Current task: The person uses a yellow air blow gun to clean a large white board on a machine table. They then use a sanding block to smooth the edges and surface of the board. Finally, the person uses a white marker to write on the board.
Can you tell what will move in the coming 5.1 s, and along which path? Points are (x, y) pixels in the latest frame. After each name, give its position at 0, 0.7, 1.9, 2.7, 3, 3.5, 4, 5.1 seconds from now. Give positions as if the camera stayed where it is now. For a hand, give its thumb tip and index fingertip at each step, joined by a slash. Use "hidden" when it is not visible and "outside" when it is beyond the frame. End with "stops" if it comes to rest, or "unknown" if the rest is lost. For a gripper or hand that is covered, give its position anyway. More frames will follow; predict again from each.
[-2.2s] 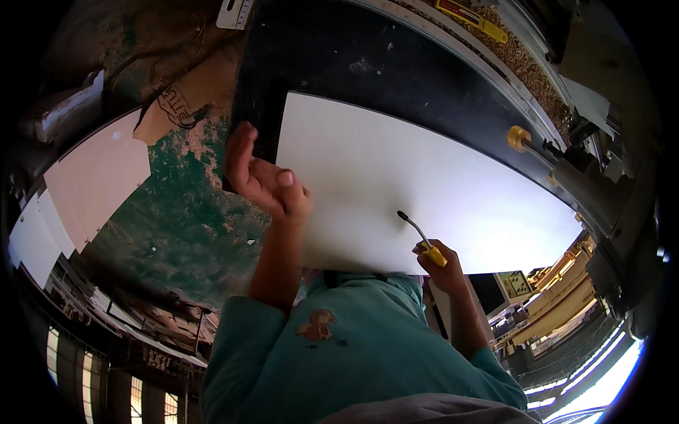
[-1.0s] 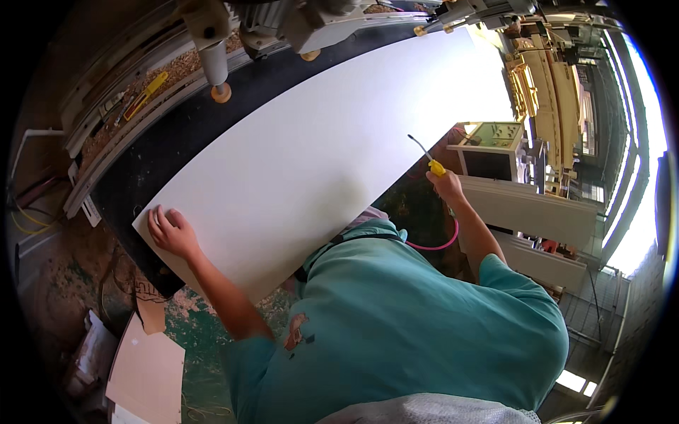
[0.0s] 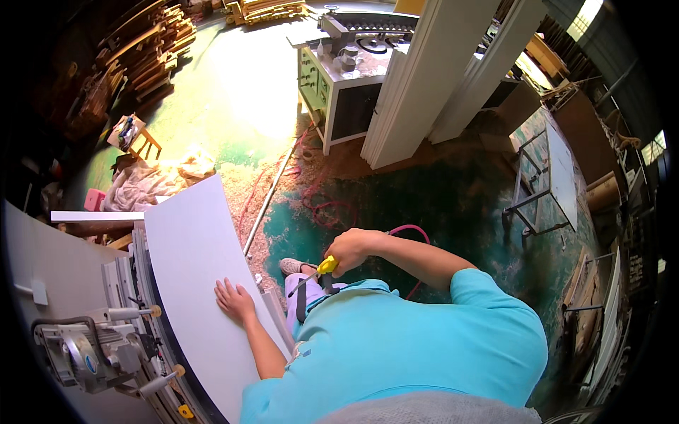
large white board: (217, 313) (217, 313) (202, 295) (155, 262) (174, 239) (163, 233) (145, 314) (177, 336)
yellow air blow gun with pink hose: (328, 265) (220, 173) (187, 206) (171, 195) (179, 191) (177, 173) (176, 156) (215, 270)
left hand: (237, 288)/(225, 280) (210, 246)/(199, 247) (211, 176)/(222, 189) (119, 178)/(110, 177) (122, 176)/(116, 174) (121, 178)/(117, 175) (106, 215)/(106, 230) outside
right hand: (335, 276)/(333, 264) (230, 168)/(232, 167) (189, 205)/(181, 215) (177, 197)/(171, 206) (186, 195)/(180, 204) (182, 194)/(178, 201) (182, 158)/(178, 163) (221, 273)/(220, 270)

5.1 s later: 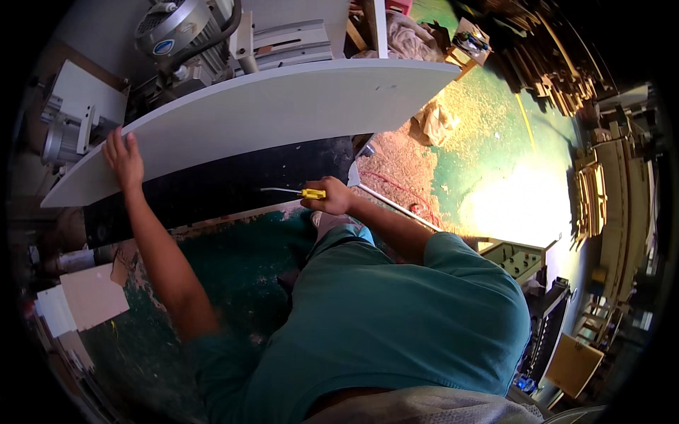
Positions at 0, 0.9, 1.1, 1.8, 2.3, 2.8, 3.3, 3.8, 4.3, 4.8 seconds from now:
large white board: (249, 111) (180, 219) (185, 213) (163, 189) (167, 187) (187, 174) (205, 167) stops
yellow air blow gun with pink hose: (313, 194) (373, 258) (374, 257) (367, 231) (287, 231) (293, 225) (296, 260) (158, 204) (162, 195) (162, 195)
yellow and black tape measure: hidden (167, 106) (167, 106) (167, 106) (167, 106) (167, 106) (179, 104) (148, 127) (168, 188) (168, 199)
left hand: (129, 134)/(117, 125) (150, 255)/(157, 247) (162, 252)/(170, 250) (138, 243)/(138, 244) (114, 211)/(111, 217) (139, 178)/(133, 171) (186, 106)/(187, 97) (150, 112)/(154, 110) (173, 174)/(185, 171) (177, 182)/(182, 186)
right hand: (309, 203)/(313, 198) (363, 238)/(367, 237) (367, 247)/(372, 249) (353, 203)/(367, 210) (274, 220)/(292, 225) (279, 221)/(296, 218) (282, 265)/(292, 278) (160, 204)/(161, 195) (174, 179)/(187, 171) (170, 200)/(179, 188)

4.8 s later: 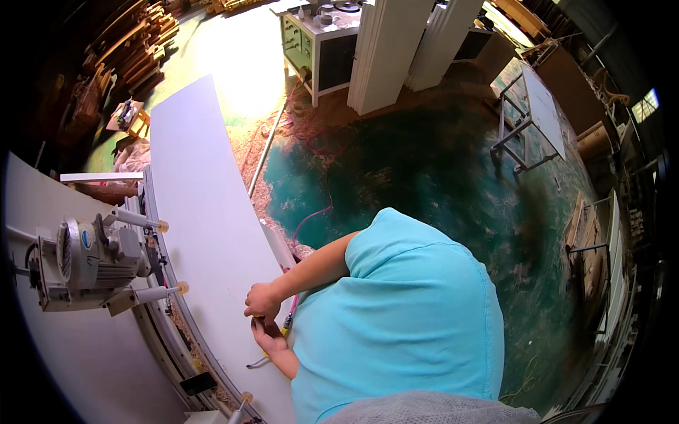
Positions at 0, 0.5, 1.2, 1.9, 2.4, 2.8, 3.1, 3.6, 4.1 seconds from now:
large white board: (212, 254) (212, 254) (242, 334) (245, 340) (237, 326) (230, 294) (242, 309) stops
yellow air blow gun with pink hose: (279, 341) (279, 341) (279, 341) (279, 341) (279, 341) (279, 341) (279, 341) (286, 128) outside
yellow and black tape measure: (265, 321) (237, 321) (190, 314) (186, 307) (188, 331) (199, 344) (192, 358) stops
left hand: (252, 320)/(256, 314) outside (363, 400)/(367, 394) (363, 399)/(366, 391) (365, 400)/(370, 391) (348, 400)/(353, 407) (304, 384)/(300, 389) (307, 361)/(295, 367) (316, 360)/(308, 370)
right hand: (269, 322)/(256, 314) (236, 325)/(237, 321) (195, 318)/(194, 315) (194, 314)/(192, 311) (196, 344)/(189, 335) (219, 361)/(210, 351) (240, 364)/(231, 356) (296, 133)/(292, 125) outside

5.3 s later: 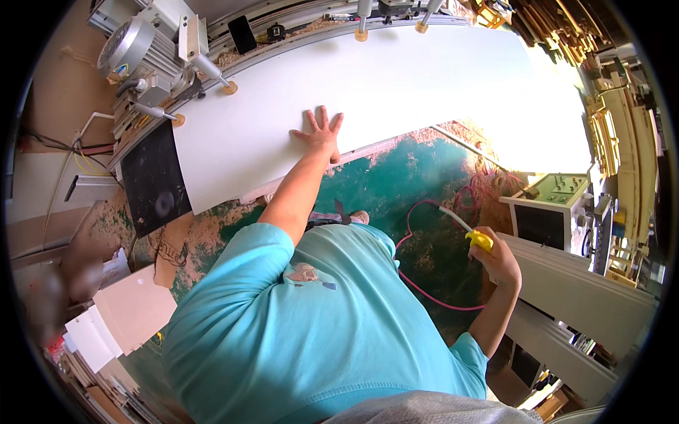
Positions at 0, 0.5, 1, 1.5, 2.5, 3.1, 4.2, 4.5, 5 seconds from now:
large white board: (355, 90) (355, 90) (355, 90) (355, 90) (355, 90) (355, 90) (313, 100) (306, 113) (311, 157)
yellow air blow gun with pink hose: (480, 240) (436, 260) (453, 272) (427, 253) (457, 215) (509, 294) (288, 150) (270, 177) (527, 165)
left hand: (332, 161)/(341, 114) (311, 168)/(310, 171) (308, 160)/(312, 162) (332, 165)/(336, 168) (332, 159)/(355, 130) (405, 73)/(412, 52) (208, 198)/(218, 193) (199, 209)/(198, 219) (161, 248)/(161, 257)
right hand: (474, 242)/(476, 230) (427, 261)/(429, 255) (443, 271)/(446, 265) (417, 255)/(421, 247) (452, 217)/(462, 209) (502, 293)/(511, 284) (286, 160)/(293, 154) (270, 187)/(277, 176) (520, 164)/(521, 174)

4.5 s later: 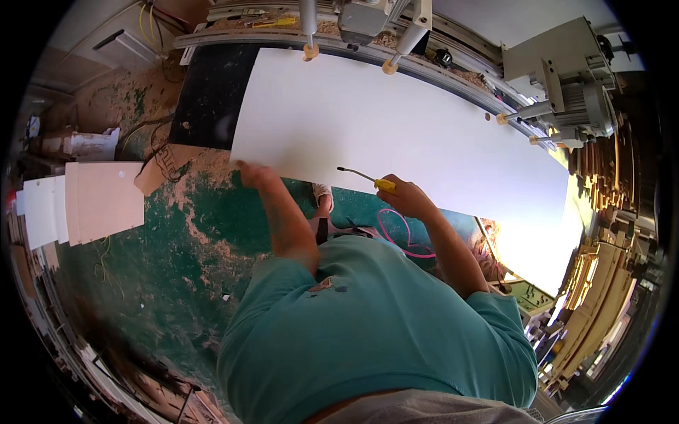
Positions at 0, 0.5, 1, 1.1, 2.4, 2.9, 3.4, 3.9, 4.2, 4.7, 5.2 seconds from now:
large white board: (419, 138) (379, 167) (388, 155) (389, 156) (387, 130) (373, 125) stops
yellow air blow gun with pink hose: (385, 185) (537, 271) (482, 251) (506, 245) (511, 215) (466, 212) (465, 213) (463, 215) (513, 231) (429, 177) (445, 151)
yellow and black tape measure: (443, 57) (443, 57) (443, 57) (443, 57) (443, 57) (443, 57) (443, 57) (443, 57) (443, 57) (419, 47) (465, 132)
left hand: (253, 155)/(244, 163) (182, 171)/(176, 180) (289, 195)/(273, 207) (324, 198)/(317, 199) (303, 154)/(306, 162) (323, 182)/(327, 175) (378, 169)/(373, 173) (380, 202)/(371, 194) (422, 110)/(420, 103) (419, 54)/(419, 43) (461, 118)/(457, 113)
right hand: (380, 193)/(385, 184) (535, 268)/(530, 274) (478, 253)/(473, 255) (503, 245)/(499, 248) (504, 213)/(502, 215) (458, 221)/(454, 216) (548, 267)/(547, 270) (459, 223)/(454, 217) (506, 227)/(505, 236) (429, 188)/(431, 180) (476, 131)/(466, 123)

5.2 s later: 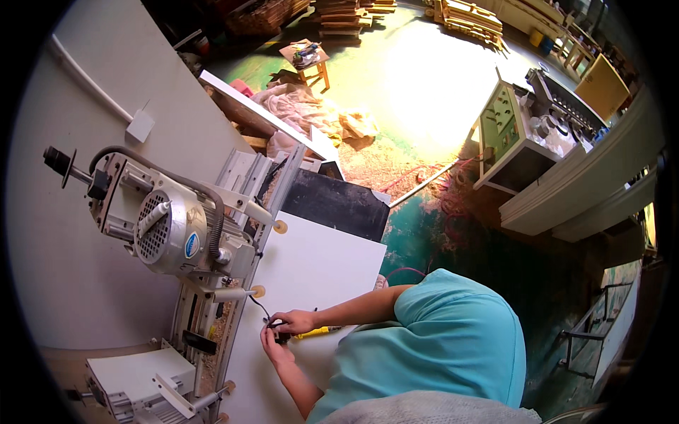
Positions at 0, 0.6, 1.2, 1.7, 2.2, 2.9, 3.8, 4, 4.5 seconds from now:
large white board: (271, 392) (271, 392) (271, 392) (271, 392) (286, 347) (289, 348) (284, 382) stops
yellow air blow gun with pink hose: (308, 333) (308, 333) (308, 333) (308, 333) (308, 333) (308, 333) (377, 248) (398, 277) (464, 255)
yellow and black tape measure: (280, 334) (289, 343) (245, 329) (241, 331) (240, 332) (240, 332) (215, 326) (215, 326) hidden
left hand: (268, 330)/(266, 323) (296, 328)/(296, 330) (245, 321)/(246, 327) (239, 323)/(241, 330) (238, 324)/(239, 331) (238, 325)/(239, 331) (280, 361)/(266, 353) (331, 408)/(312, 396) (319, 414)/(289, 394)
right hand: (276, 330)/(272, 325) (341, 219)/(345, 212) (397, 219)/(393, 217) (356, 215)/(345, 208) (352, 224)/(337, 216) (363, 206)/(343, 213) (384, 257)/(374, 244) (398, 284)/(401, 281) (456, 263)/(463, 257)

